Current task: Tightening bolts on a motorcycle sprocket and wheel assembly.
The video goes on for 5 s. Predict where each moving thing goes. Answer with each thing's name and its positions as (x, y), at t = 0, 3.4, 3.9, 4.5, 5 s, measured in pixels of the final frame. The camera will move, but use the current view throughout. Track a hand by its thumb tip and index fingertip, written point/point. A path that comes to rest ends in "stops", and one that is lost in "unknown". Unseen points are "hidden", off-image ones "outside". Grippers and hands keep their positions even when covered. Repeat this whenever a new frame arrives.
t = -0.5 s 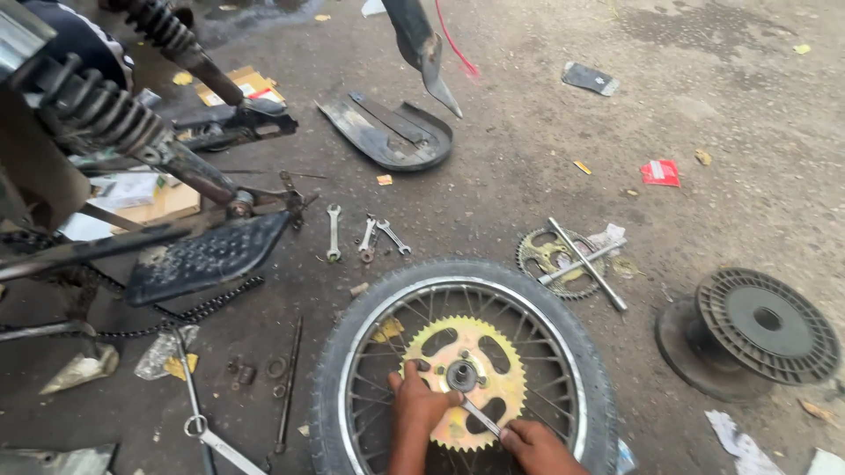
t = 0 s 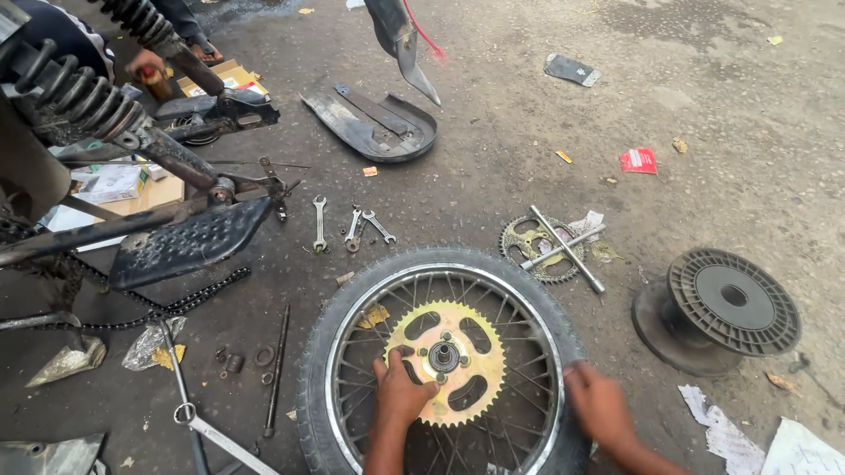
cross-shaped socket wrench: (565, 247) (563, 243) (521, 309) (472, 385) (486, 392)
right hand: (567, 375)/(570, 379) (630, 272)/(616, 272) unknown

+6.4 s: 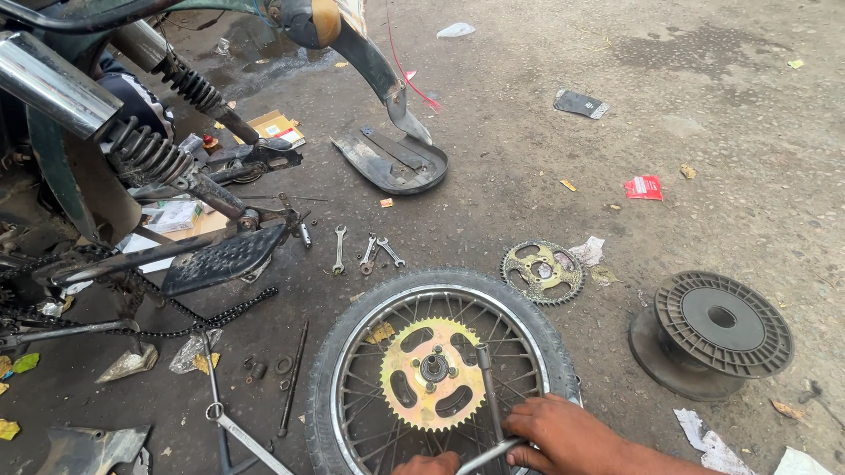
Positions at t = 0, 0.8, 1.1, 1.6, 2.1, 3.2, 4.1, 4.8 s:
cross-shaped socket wrench: (503, 446) (503, 440) (504, 441) (499, 451) (474, 346) (460, 363) (464, 358) (448, 359)
left hand: (459, 473)/(450, 473) outside/(452, 469) outside/(455, 467) outside/(456, 473) (398, 410)/(383, 381) (476, 291)/(478, 291) (477, 296)/(477, 298) (478, 285)/(473, 285)
right hand: (508, 464)/(516, 442) (502, 463)/(514, 437) (505, 460)/(499, 426) (499, 472)/(516, 445) (479, 358)/(484, 337) (491, 351)/(495, 338) (489, 350)/(484, 338) (491, 351)/(494, 342)

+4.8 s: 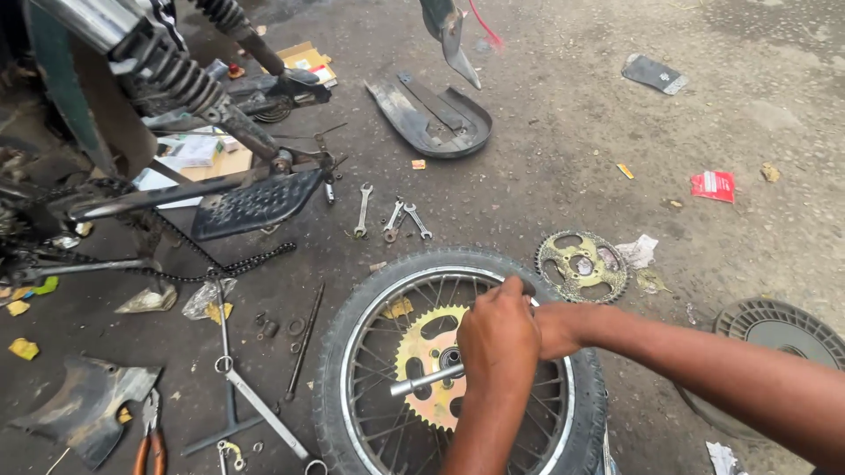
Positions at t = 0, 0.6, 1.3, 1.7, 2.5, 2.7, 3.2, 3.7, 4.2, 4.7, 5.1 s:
cross-shaped socket wrench: (475, 365) (473, 362) (485, 362) (485, 367) (468, 375) (462, 380) (460, 374) (458, 383) (455, 391) (443, 381) (478, 323)
left hand: (524, 297)/(518, 295) (528, 296)/(519, 291) (381, 325)/(388, 331) (392, 306)/(396, 312) (362, 369)/(373, 372) (366, 404)/(376, 404) (370, 359)/(378, 358) (389, 307)/(401, 308) (419, 299)/(430, 306) (426, 290)/(434, 297) (377, 295)/(395, 293)
right hand: (521, 360)/(524, 347) (512, 375)/(523, 370) (476, 383)/(479, 374) (468, 383)/(477, 376) (464, 394)/(462, 385) (463, 396)/(453, 392) (470, 399)/(453, 387) (455, 408)/(463, 405) (454, 412)/(459, 415) (439, 409)/(459, 402) (454, 334)/(467, 324)

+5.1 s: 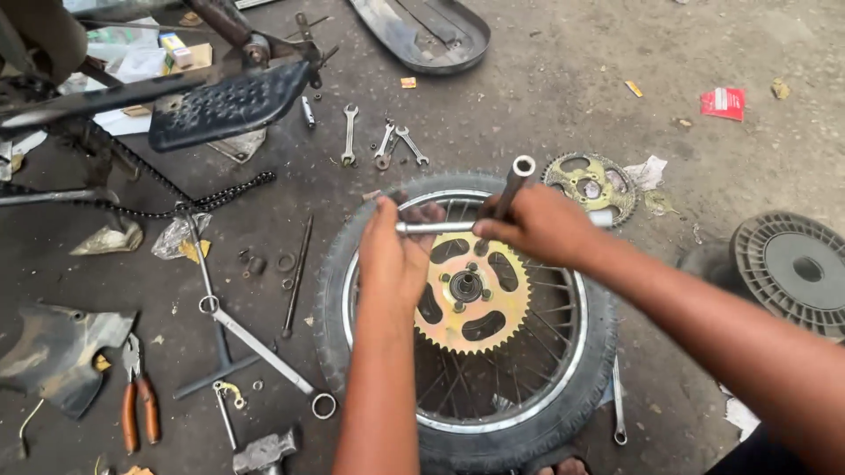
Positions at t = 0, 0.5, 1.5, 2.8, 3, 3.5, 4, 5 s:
cross-shaped socket wrench: (499, 224) (488, 239) (497, 249) (474, 240) (461, 243) (461, 250) (463, 240) (461, 243)
left hand: (382, 198)/(403, 196) (408, 260)/(427, 257) (408, 191)/(422, 193) (364, 248)/(379, 241) (375, 272)/(387, 267) (516, 158)/(501, 152) (474, 150)/(482, 124) (480, 153)/(487, 139)
right hand: (475, 234)/(486, 226) (489, 252)/(491, 240) (530, 277)/(558, 294) (460, 263)/(471, 248) (459, 267)/(460, 253) (467, 260)/(457, 232) (467, 239)/(452, 220) (468, 255)/(467, 253)

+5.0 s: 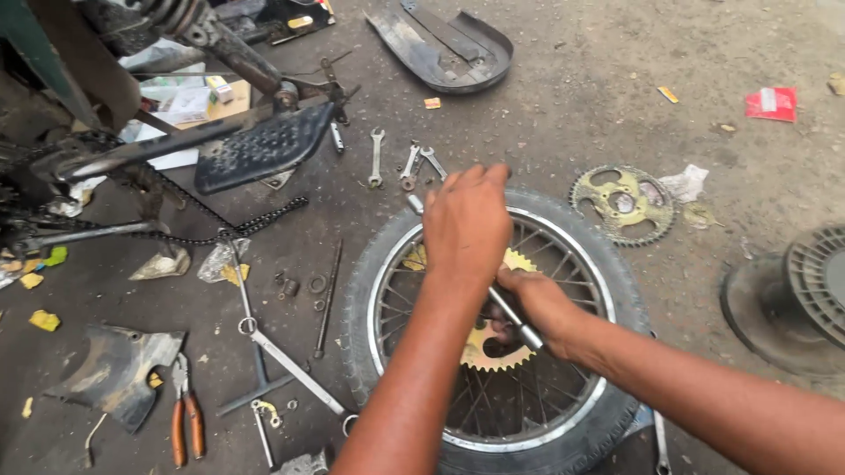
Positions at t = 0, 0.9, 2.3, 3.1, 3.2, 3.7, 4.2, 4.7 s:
cross-shaped socket wrench: (475, 273) (472, 264) (478, 261) (483, 265) (487, 263) (492, 263) (495, 247) (507, 272)
left hand: (487, 187)/(495, 172) (537, 328)/(503, 310) (487, 300)/(461, 294) (419, 282)/(413, 287) (425, 281)/(418, 287) (426, 285)/(416, 289) (406, 227)/(396, 231) (409, 252)/(402, 263)
right hand: (485, 283)/(484, 280) (432, 266)/(446, 249) (457, 232)/(479, 219) (503, 242)/(513, 219) (510, 252)/(523, 223) (522, 255)/(543, 232) (513, 270)/(518, 261) (509, 295)/(502, 275)

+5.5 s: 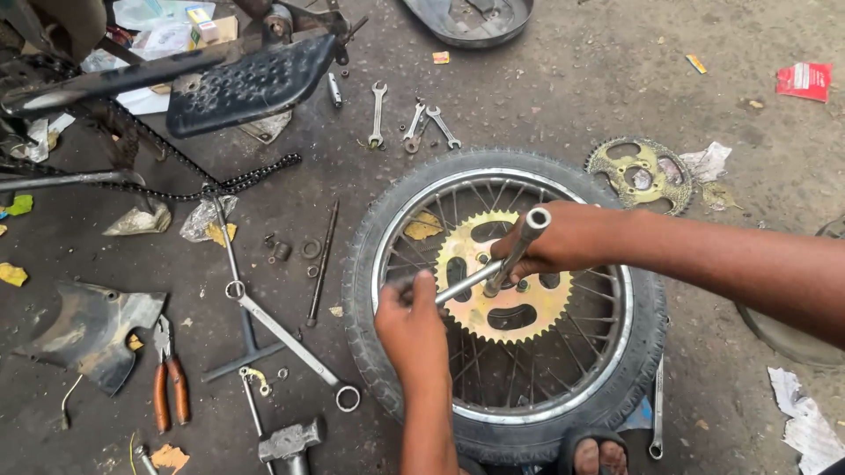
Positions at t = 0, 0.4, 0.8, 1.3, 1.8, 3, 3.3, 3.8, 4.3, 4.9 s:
cross-shaped socket wrench: (506, 264) (499, 266) (518, 279) (527, 280) (525, 266) (548, 263) (564, 260) (548, 257) (536, 216) (535, 226)
left hand: (422, 272)/(421, 280) (393, 228)/(397, 236) (398, 210)/(420, 233) (423, 207)/(433, 228) (448, 175)/(459, 200) (433, 254)/(452, 274) (447, 223)/(460, 247) (480, 171)/(479, 195) (421, 187)/(445, 209) (428, 186)/(443, 207)
right hand: (511, 286)/(502, 268) (517, 294)/(519, 297) (524, 307)/(519, 299) (542, 311)/(553, 315) (515, 302)/(515, 283) (578, 276)/(619, 269) (596, 288)/(624, 292) (556, 285)/(589, 316) (534, 236)/(537, 211) (570, 246)/(585, 255)

